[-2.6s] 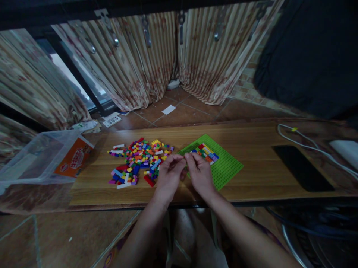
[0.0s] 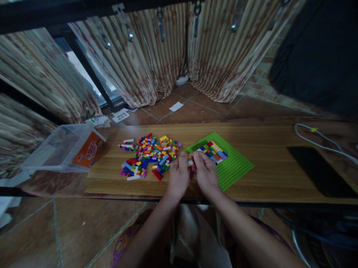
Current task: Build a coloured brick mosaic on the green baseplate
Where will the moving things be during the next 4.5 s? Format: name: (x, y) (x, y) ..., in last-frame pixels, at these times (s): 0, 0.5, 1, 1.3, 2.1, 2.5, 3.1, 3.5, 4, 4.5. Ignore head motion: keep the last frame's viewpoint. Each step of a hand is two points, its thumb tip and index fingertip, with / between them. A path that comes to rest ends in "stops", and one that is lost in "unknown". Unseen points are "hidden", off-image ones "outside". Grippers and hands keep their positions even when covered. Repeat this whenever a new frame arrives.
small green, orange and pink brick cluster: (190, 161) (188, 158) (189, 154) (193, 155) (193, 155) (193, 155) (191, 151) (191, 155) (195, 160) (199, 159)
left hand: (188, 152)/(191, 167) (182, 147)/(188, 168) (185, 152)/(188, 157) (191, 154)/(191, 152) (192, 157)/(195, 157) (191, 157)/(192, 152) (191, 155)/(193, 161) (197, 159)/(200, 163) (199, 166)/(201, 163) (201, 164)/(206, 167)
right hand: (195, 153)/(191, 163) (186, 165)/(186, 158) (194, 156)/(191, 153) (198, 151)/(192, 152) (197, 154)/(190, 161) (203, 150)/(192, 152) (195, 152)/(189, 153) (196, 152)/(187, 151) (197, 153)/(188, 157) (206, 147)/(200, 149)

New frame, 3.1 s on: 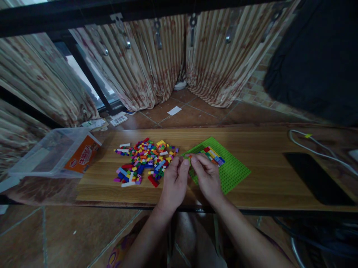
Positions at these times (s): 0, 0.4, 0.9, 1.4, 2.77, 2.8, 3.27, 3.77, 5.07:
small green, orange and pink brick cluster: (187, 158) (188, 162) (192, 167) (196, 166) (175, 164) (173, 163) (163, 159) (157, 160) hidden
left hand: (188, 161)/(190, 168) (194, 166)/(197, 170) (196, 173)/(198, 170) (198, 172)/(203, 175) (175, 165)/(181, 166) (174, 164)/(180, 167) (162, 157)/(165, 171) (158, 159)/(164, 166) (148, 168)/(149, 166)
right hand: (192, 159)/(186, 160) (193, 159)/(184, 158) (194, 160)/(185, 164) (203, 153)/(197, 156) (181, 161)/(178, 159) (179, 161)/(177, 159) (164, 158)/(163, 155) (159, 158)/(156, 154) (177, 151)/(179, 145)

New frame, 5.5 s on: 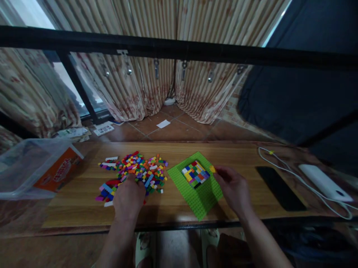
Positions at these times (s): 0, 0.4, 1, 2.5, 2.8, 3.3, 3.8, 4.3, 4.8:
yellow brick: (213, 170) (211, 172) (210, 175) hidden hidden hidden (159, 190) stops
long red brick: hidden hidden hidden hidden hidden (189, 178) (204, 175) stops
left hand: (138, 182)/(136, 179) (135, 178)/(128, 174) (172, 173)/(170, 169) (150, 173)/(155, 168) (139, 169)/(143, 166) (181, 177)/(183, 171) (199, 174)/(200, 174) (191, 169)/(188, 163) (196, 169)/(192, 163)

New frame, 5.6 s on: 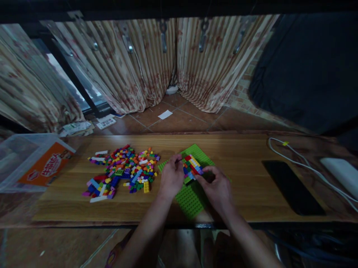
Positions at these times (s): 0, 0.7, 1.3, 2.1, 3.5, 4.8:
green baseplate with brick mosaic: (192, 178) (201, 170) (195, 171) (190, 172) stops
left hand: (181, 162)/(184, 157) (186, 174)/(188, 164) (181, 176)/(182, 166) (128, 160)/(130, 156) (47, 174)/(48, 171) (45, 169)/(50, 162)
right hand: (197, 175)/(202, 172) (209, 165)/(208, 163) (203, 167)/(201, 163) (161, 186)/(158, 183) (123, 182)/(121, 180) (150, 180)/(149, 176)

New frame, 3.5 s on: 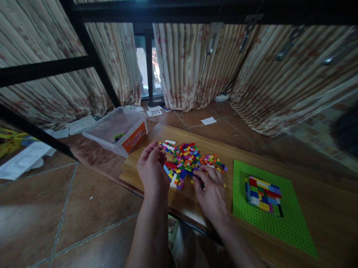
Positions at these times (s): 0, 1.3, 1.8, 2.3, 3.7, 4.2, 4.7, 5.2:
small lime green brick: hidden (240, 191) (268, 201) (289, 196) (282, 189) (274, 183) stops
left hand: (161, 147)/(157, 144) (224, 153)/(209, 145) unknown
right hand: (197, 177)/(193, 173) (249, 192)/(235, 185) (273, 209)/(261, 193) (299, 202)/(291, 197) (287, 191)/(279, 185) (276, 191)/(276, 183) (271, 190)/(275, 183) (272, 189)/(275, 183)

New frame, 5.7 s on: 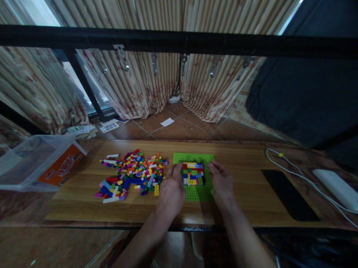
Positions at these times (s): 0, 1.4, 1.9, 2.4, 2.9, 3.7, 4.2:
small dark blue brick: hidden hidden hidden (133, 183) (143, 171) (215, 168) (206, 179)
left hand: (178, 178)/(183, 163) (126, 160)/(126, 157) (115, 162)/(116, 158) (115, 162)/(112, 159) (121, 159)/(120, 157) (187, 173)/(189, 168) (189, 172)/(192, 168)
right hand: (210, 164)/(209, 162) (151, 189)/(150, 174) (143, 185)/(141, 174) (134, 186)/(134, 181) (143, 174)/(140, 169) (217, 169)/(214, 168) (204, 174)/(203, 175)

